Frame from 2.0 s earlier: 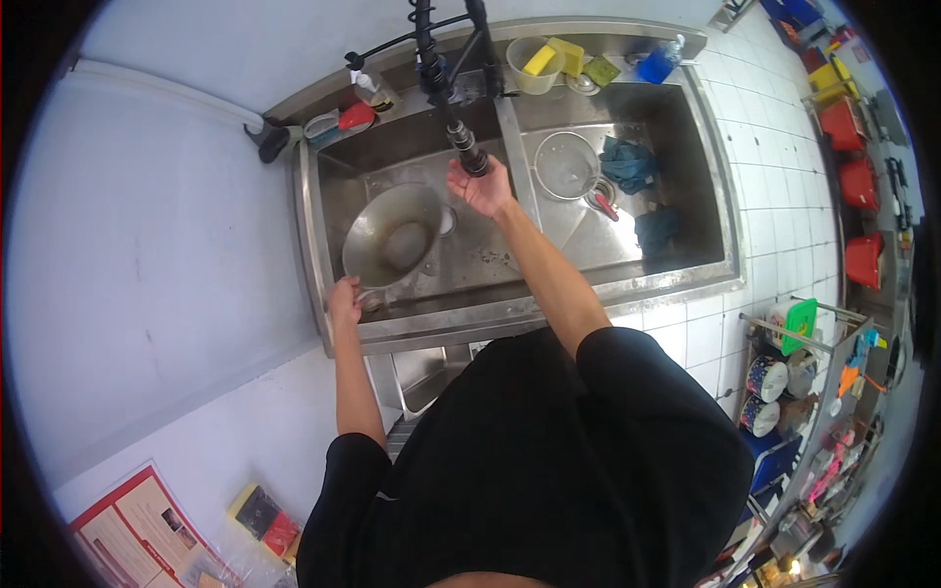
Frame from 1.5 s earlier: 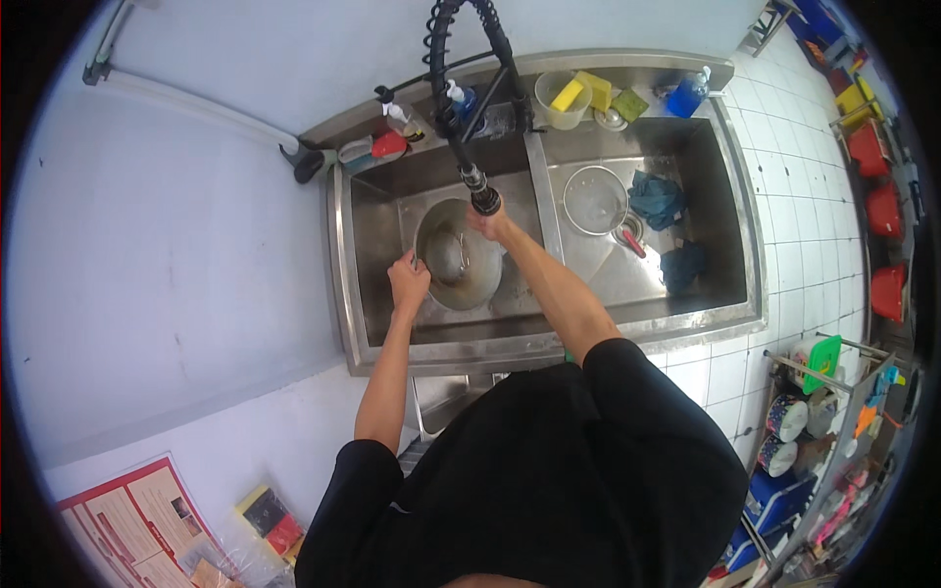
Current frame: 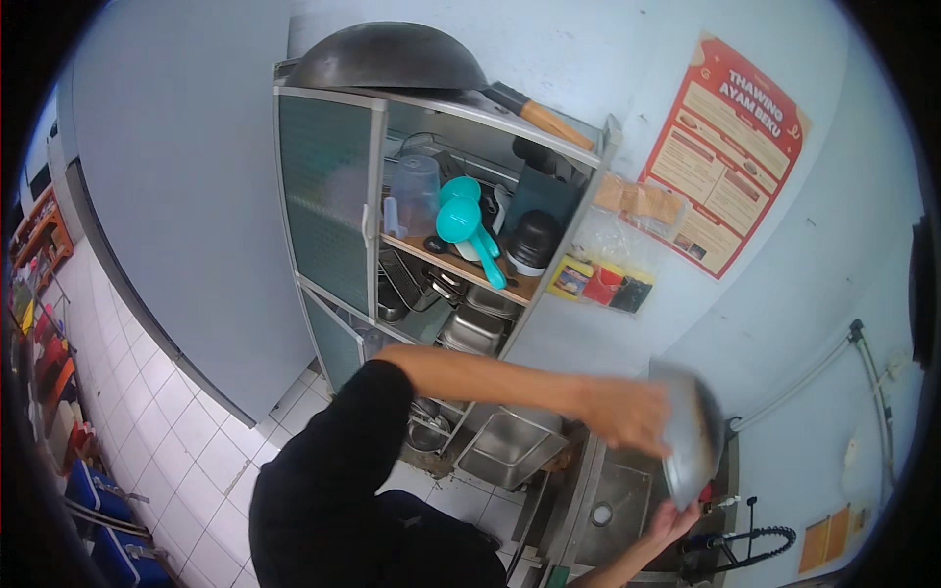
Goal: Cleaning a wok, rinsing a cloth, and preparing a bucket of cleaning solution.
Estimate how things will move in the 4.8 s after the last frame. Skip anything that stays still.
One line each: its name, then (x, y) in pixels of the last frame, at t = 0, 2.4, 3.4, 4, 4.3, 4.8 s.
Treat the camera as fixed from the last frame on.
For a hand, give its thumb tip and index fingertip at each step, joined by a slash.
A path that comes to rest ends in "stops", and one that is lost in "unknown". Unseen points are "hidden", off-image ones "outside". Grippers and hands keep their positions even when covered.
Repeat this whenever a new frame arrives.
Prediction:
black spring-hose spray faucet: (697, 542) (697, 542) outside outside (688, 544) (698, 541)
left hand: (627, 447)/(667, 453) (529, 468)/(526, 467) outside outside (705, 529)/(703, 524) (708, 529)/(708, 527)
right hand: (695, 498)/(694, 483) outside outside outside outside outside

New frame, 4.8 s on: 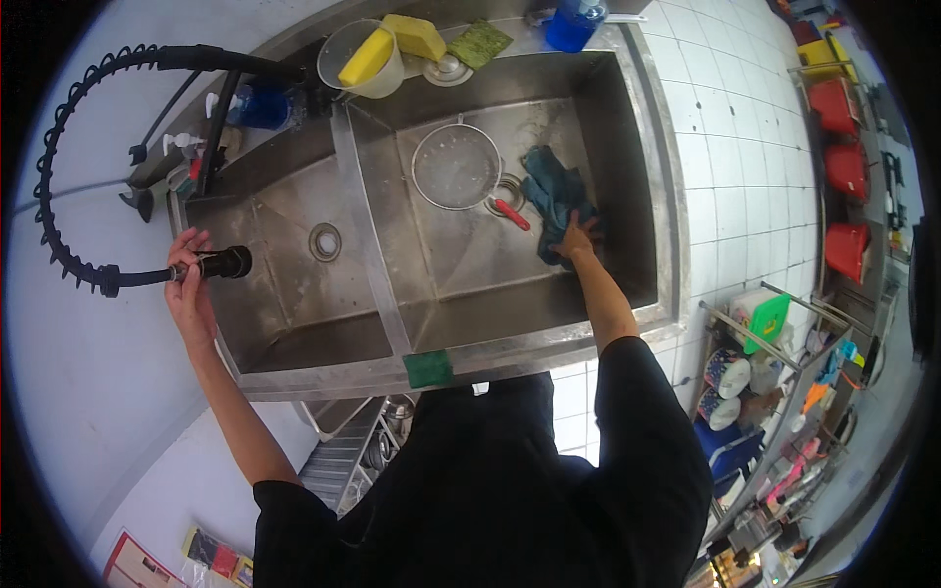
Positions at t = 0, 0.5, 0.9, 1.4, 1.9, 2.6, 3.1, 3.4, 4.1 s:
black spring-hose spray faucet: (218, 265) (219, 284) (203, 260) (200, 269) (219, 233) (211, 248) stops
teal-blue cloth: (556, 191) (554, 198) (334, 242) (259, 280) (259, 280) (316, 221) (348, 231) (313, 237) (321, 223)
dark blue cloth: (556, 251) (559, 239) (365, 309) (281, 298) stops
left hand: (193, 265)/(194, 259) (196, 280)/(196, 268) (189, 259)/(187, 249) (197, 262)/(199, 245) (211, 251)/(208, 226) (354, 246)/(352, 235) (303, 194)/(310, 196) (275, 218)/(285, 211) (275, 214)/(298, 200)
right hand: (556, 250)/(573, 213) (575, 222)/(584, 190) (383, 291)/(385, 224) (319, 170)/(317, 134) (289, 184)/(282, 176) (288, 228)/(289, 232) (340, 206)/(342, 211) (317, 217)/(308, 225) (337, 205)/(328, 205)

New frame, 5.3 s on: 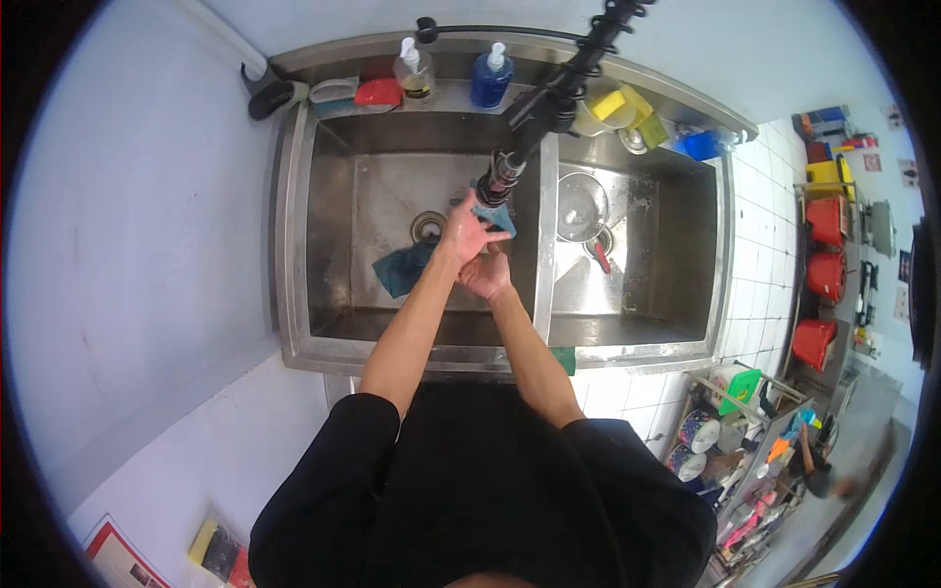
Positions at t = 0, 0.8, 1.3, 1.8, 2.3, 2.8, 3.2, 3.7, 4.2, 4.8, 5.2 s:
teal-blue cloth: (497, 215) (466, 209) (492, 222) (453, 294) (472, 255) (488, 190) (495, 194) (504, 198) (484, 199) (488, 175) (475, 207)
left hand: (471, 188)/(495, 194) (415, 217)/(436, 204) (458, 208)/(482, 202) (407, 295)/(396, 278) (438, 257)/(443, 245) (524, 211)/(518, 185) (514, 184)/(507, 183) (474, 203)/(486, 216) (462, 195)/(478, 206) (466, 192)/(483, 184) (433, 227)/(423, 224)
right hand: (498, 235)/(469, 231) (539, 201)/(524, 182) (527, 206)/(512, 193) (513, 276)/(481, 265) (510, 240)/(479, 234) (526, 193)/(493, 189) (508, 200)/(504, 194) (524, 201)/(510, 198) (481, 202)/(484, 193) (522, 191)/(495, 183) (504, 182)/(488, 177)

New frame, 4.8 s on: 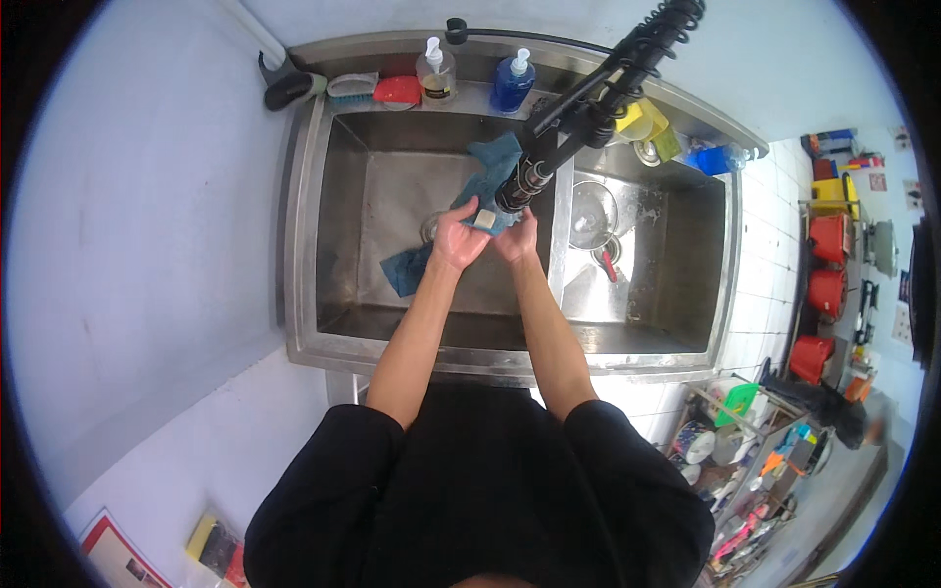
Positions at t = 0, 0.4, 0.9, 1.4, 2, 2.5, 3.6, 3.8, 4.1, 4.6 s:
teal-blue cloth: (491, 179) (478, 211) (508, 211) (478, 230) (474, 233) (485, 211) (465, 209) (455, 207) (467, 211) (462, 220)
left hand: (470, 196)/(487, 188) (436, 230)/(426, 227) (491, 202)/(497, 198) (482, 212)/(480, 211) (484, 262)/(473, 244) (483, 213)/(475, 211) (439, 240)/(428, 237) (461, 226)/(450, 208) (469, 234)/(458, 217) (488, 264)/(486, 262)
right hand: (525, 195)/(498, 187) (508, 186)/(492, 181) (571, 200)/(571, 203) (509, 40)/(512, 41) (517, 33)/(525, 36) (507, 29)/(520, 37) (500, 32)/(520, 41) (484, 32)/(498, 35) (492, 36)/(506, 43) (482, 27)/(498, 41)

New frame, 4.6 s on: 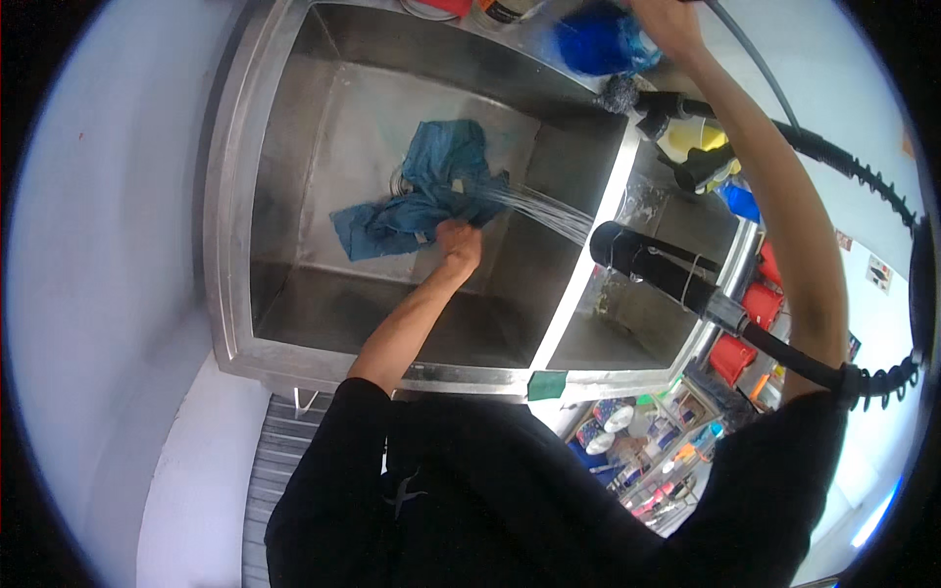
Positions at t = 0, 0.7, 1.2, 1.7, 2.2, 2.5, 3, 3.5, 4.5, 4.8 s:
teal-blue cloth: (453, 173) (475, 165) (471, 164) (469, 167) (482, 179) (485, 177) (485, 173) (554, 170) (520, 179) (495, 193)
left hand: (474, 236)/(470, 231) (477, 174)/(475, 173) (462, 172)/(466, 170) (450, 157)/(459, 151) (477, 215)/(480, 207) (475, 204)/(479, 186) (484, 170)/(491, 151) (556, 183)/(556, 165) (530, 188)/(514, 158) (535, 165)/(488, 155)
right hand: outside outside outside/(639, 3) outside/(635, 6) outside outside/(628, 2) outside (679, 256)/(673, 245) (502, 188)/(501, 188) (508, 197)/(481, 208)

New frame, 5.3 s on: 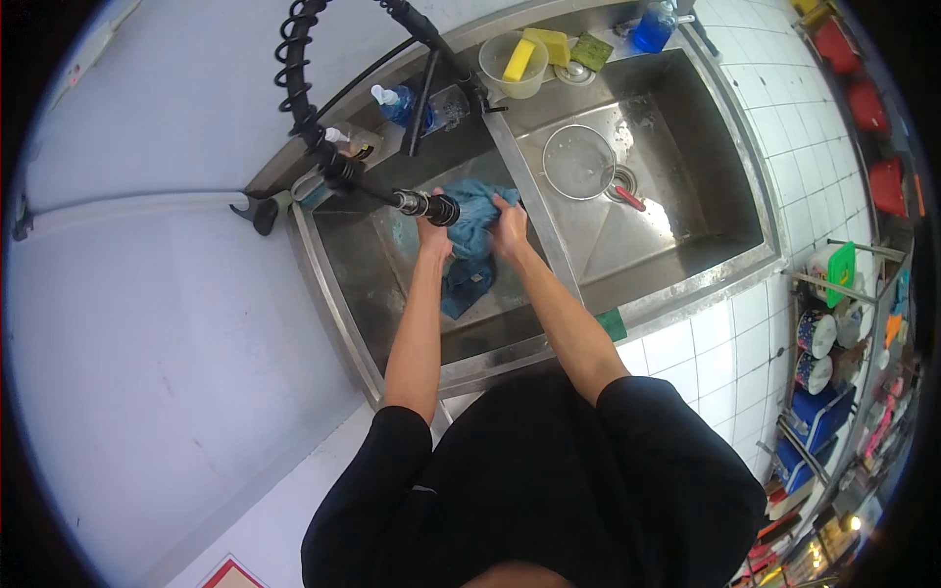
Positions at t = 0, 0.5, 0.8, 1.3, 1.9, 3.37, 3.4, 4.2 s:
teal-blue cloth: (475, 215) (476, 209) (456, 219) (471, 210) (481, 199) (466, 207) (485, 202) (486, 221)
left hand: (432, 192)/(435, 196) (447, 207)/(444, 203) (425, 209)/(437, 211) (400, 225)/(418, 211) (448, 218)/(462, 226) (428, 213)/(450, 205) (433, 207)/(456, 199) (445, 223)/(462, 219)
right hand: (488, 194)/(481, 200) (467, 189)/(462, 205) (468, 180)/(453, 194) (515, 186)/(490, 183) (460, 217)/(447, 239) (467, 209)/(460, 209) (478, 200)/(468, 203) (454, 223)/(447, 239)

